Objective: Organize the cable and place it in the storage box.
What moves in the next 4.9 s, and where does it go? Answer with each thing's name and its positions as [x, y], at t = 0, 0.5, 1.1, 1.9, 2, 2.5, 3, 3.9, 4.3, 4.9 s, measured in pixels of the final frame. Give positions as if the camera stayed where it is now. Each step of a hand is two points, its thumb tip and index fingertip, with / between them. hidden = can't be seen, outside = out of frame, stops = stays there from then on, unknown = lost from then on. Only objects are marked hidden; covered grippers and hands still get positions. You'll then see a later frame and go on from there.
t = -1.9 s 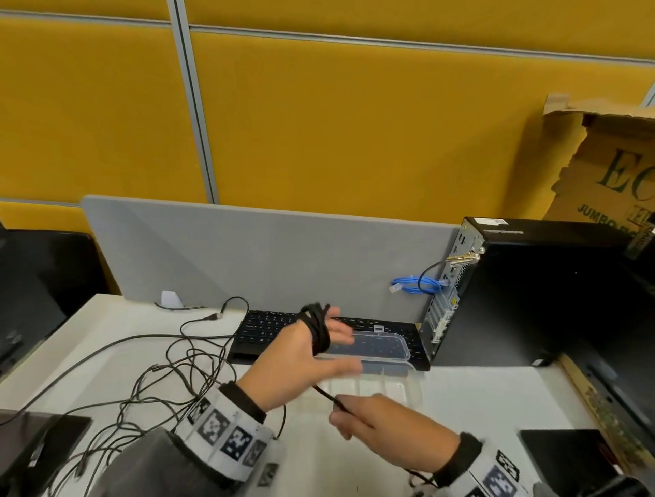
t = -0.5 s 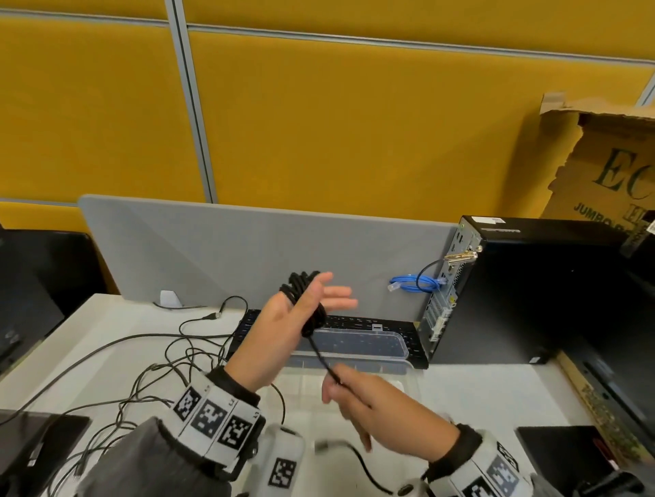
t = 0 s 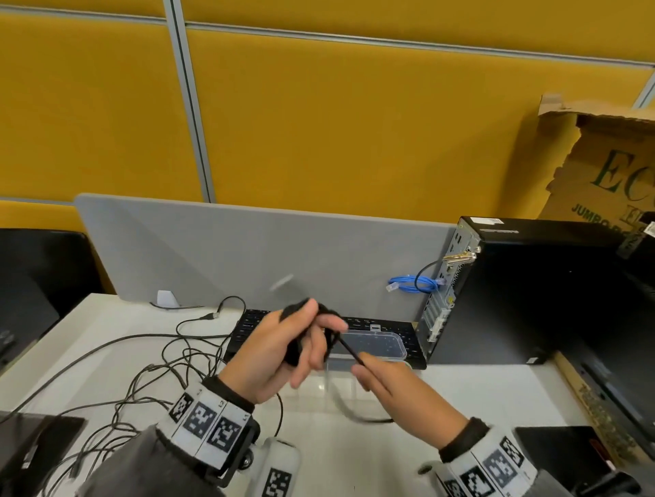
thick black cable: [305, 328] [331, 358] [316, 348] [340, 370] [335, 370] [345, 346] [347, 346] [325, 322] [330, 335] [344, 348]
left hand: [315, 295]/[347, 328] [355, 388]/[345, 371] [350, 368]/[347, 375] [344, 345]/[343, 349] [338, 341]/[338, 351] [341, 312]/[348, 325] [338, 321]/[342, 332] [330, 310]/[320, 311] [338, 322]/[327, 325] [358, 325]/[345, 336]
right hand: [348, 368]/[358, 386] [361, 359]/[362, 362] [345, 374]/[341, 370] [357, 344]/[356, 364] [372, 339]/[371, 357] [354, 327]/[339, 324] [339, 333]/[339, 317] [356, 344]/[355, 344] [353, 334]/[369, 352] [360, 320]/[346, 329]

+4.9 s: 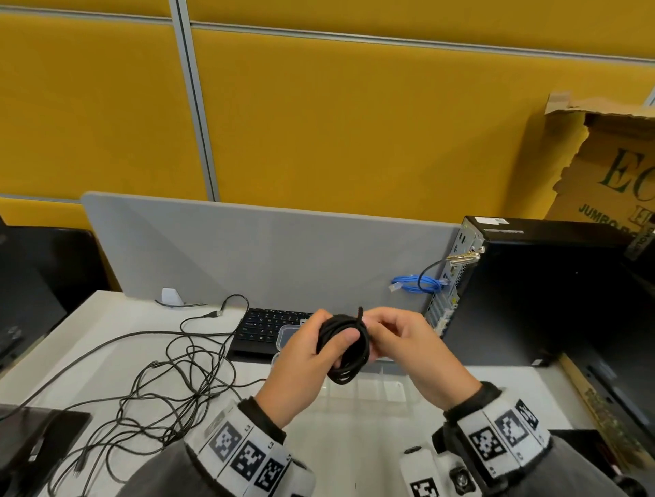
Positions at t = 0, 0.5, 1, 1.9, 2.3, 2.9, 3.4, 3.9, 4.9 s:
thick black cable: [345, 347] [344, 351] [338, 361] [329, 353] [310, 373] [294, 371] [285, 374] [285, 378] [284, 381]
left hand: [359, 324]/[346, 335] [346, 327]/[340, 335] [344, 335]/[335, 346] [362, 388]/[336, 332] [338, 393]/[343, 371] [312, 377]/[299, 356] [284, 383]/[279, 380] [284, 383]/[278, 353] [283, 386]/[273, 357]
right hand: [361, 319]/[348, 328] [351, 317]/[330, 331] [337, 335]/[341, 322] [325, 338]/[320, 337] [302, 350]/[302, 345] [288, 361]/[291, 369] [288, 362]/[287, 354] [281, 361]/[293, 352] [290, 385]/[292, 377]

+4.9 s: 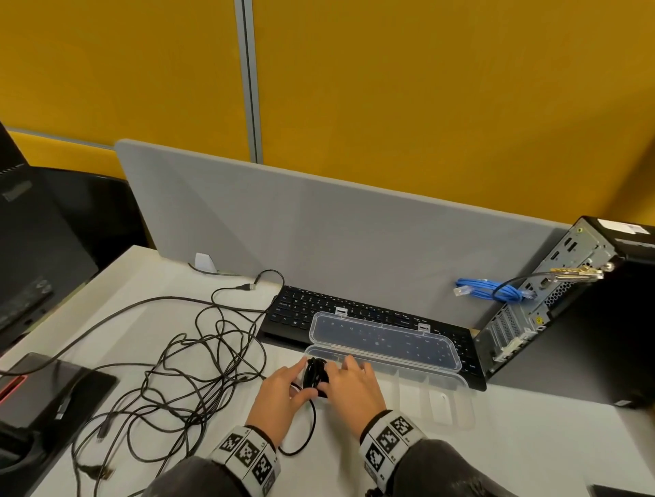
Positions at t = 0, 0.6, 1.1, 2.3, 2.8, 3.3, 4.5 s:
thick black cable: [316, 376] [324, 376] [323, 376] [328, 398] stops
thin black USB cable: [188, 391] [188, 391] [188, 391] [354, 360] [415, 426] [416, 370] [405, 397]
left hand: [315, 385]/[306, 349] [319, 384]/[323, 380] [320, 385]/[312, 398] [309, 397]/[311, 413] [225, 351]/[192, 375] [392, 355]/[392, 387] [404, 350]/[407, 394]
right hand: [323, 384]/[325, 374] [354, 428]/[330, 394] [334, 387]/[335, 381] [409, 312]/[409, 336] [651, 343]/outside [429, 355]/[438, 398] [394, 381]/[391, 399]

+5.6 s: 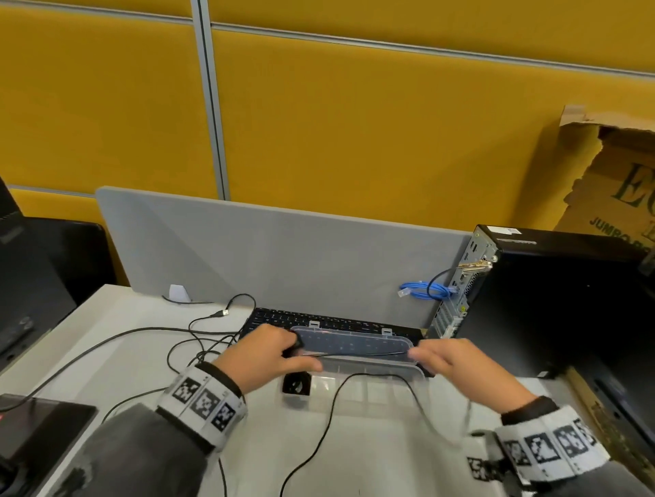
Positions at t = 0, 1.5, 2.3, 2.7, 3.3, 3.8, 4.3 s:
thin black USB cable: [353, 356] [328, 350] [328, 358] [317, 330] [327, 359] [321, 360] [312, 342]
left hand: [327, 367]/[294, 365] [342, 310]/[363, 349] [349, 333]/[336, 377] [345, 328]/[340, 355] [353, 370]/[348, 392] [341, 331]/[332, 364] [313, 308]/[311, 340]
right hand: [410, 350]/[427, 373] [358, 335]/[355, 348] [354, 324]/[352, 338] [344, 361]/[347, 378] [350, 327]/[350, 336] [335, 335]/[328, 364] [378, 325]/[374, 345]

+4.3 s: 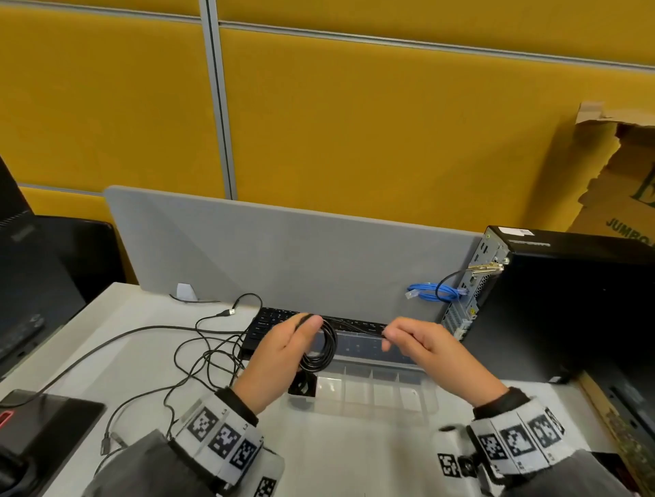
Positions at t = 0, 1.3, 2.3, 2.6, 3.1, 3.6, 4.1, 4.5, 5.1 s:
thin black USB cable: [318, 344] [321, 332] [330, 355] [333, 316] [332, 326] [336, 319] [338, 323] [332, 313] [305, 306]
left hand: [320, 310]/[317, 343] [331, 316]/[335, 336] [337, 351]/[329, 321] [343, 315]/[351, 307] [327, 304]/[346, 297] [329, 297]/[349, 288] [335, 303]/[351, 296] [329, 301]/[343, 292] [307, 288]/[310, 278]
right hand: [386, 328]/[381, 349] [337, 375]/[348, 381] [331, 339]/[326, 351] [340, 308]/[331, 327] [373, 303]/[360, 313] [361, 297]/[345, 295] [343, 307]/[342, 291] [327, 318]/[318, 309] [333, 317]/[351, 341]

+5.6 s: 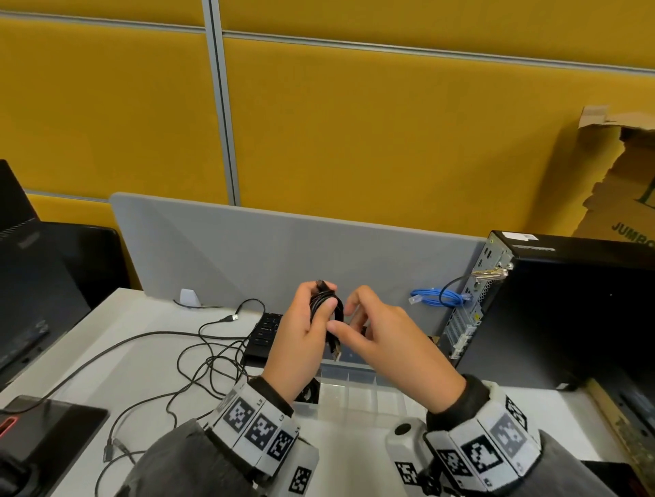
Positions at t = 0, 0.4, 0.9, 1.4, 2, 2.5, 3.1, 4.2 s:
thin black USB cable: [327, 313] [325, 317] [332, 319] [331, 301] [343, 311] [336, 314] stops
left hand: [332, 297]/[340, 288] [337, 304]/[340, 289] [341, 313]/[343, 296] [342, 306]/[345, 282] [340, 300]/[358, 296] [333, 301]/[351, 293] [334, 302]/[353, 297] [324, 303]/[348, 302]
right hand: [325, 323]/[343, 317] [338, 340]/[342, 334] [354, 340]/[340, 351] [354, 307]/[336, 319] [381, 286]/[368, 285] [353, 301]/[341, 295] [357, 302]/[366, 287] [349, 300]/[359, 287]

